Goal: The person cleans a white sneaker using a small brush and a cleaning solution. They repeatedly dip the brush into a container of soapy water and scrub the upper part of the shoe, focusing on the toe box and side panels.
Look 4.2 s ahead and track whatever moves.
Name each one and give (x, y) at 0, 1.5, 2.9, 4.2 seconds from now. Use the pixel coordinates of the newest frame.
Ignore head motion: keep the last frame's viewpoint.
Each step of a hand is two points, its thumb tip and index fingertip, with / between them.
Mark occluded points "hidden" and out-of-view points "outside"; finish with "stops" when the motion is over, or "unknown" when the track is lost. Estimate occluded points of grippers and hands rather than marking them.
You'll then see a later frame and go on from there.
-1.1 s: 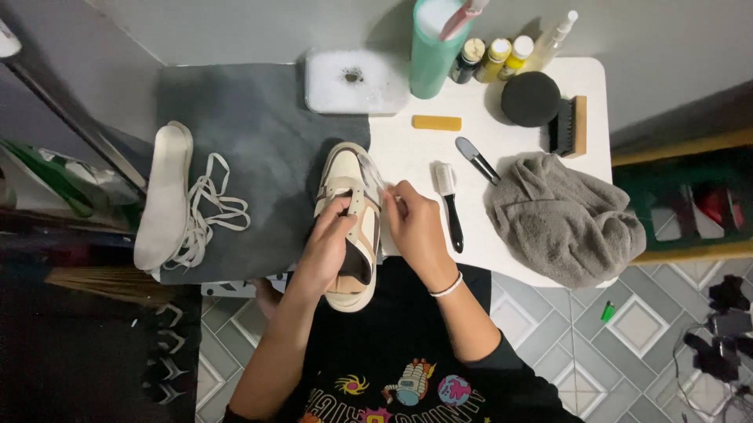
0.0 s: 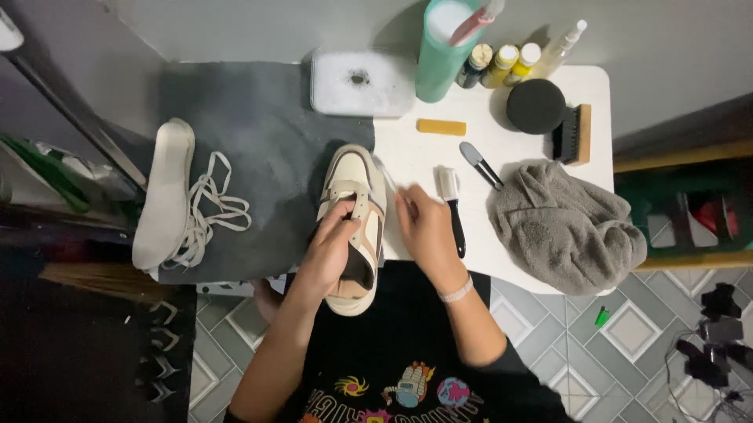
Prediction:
small clear toothbrush: (389, 180) (386, 187) (393, 213) (382, 208)
right hand: (402, 197)/(402, 205) (399, 206)/(403, 218) (405, 229)/(407, 243) (404, 221)/(405, 226)

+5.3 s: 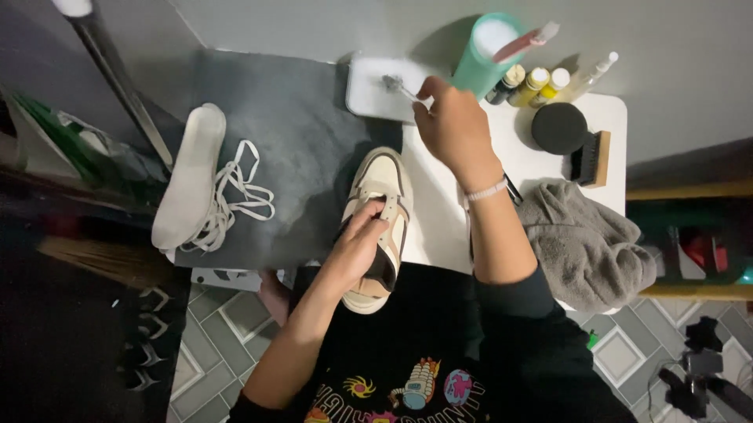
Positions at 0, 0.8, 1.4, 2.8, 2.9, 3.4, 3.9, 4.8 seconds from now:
small clear toothbrush: (407, 93) (421, 128) (410, 163) (405, 195) (420, 199) (412, 197) (397, 195) (391, 198)
right hand: (418, 110)/(421, 100) (431, 142)/(435, 134) (422, 182)/(418, 181) (421, 205)/(430, 207) (442, 209)/(450, 216) (428, 208)/(437, 213) (413, 205)/(421, 212) (409, 206)/(415, 211)

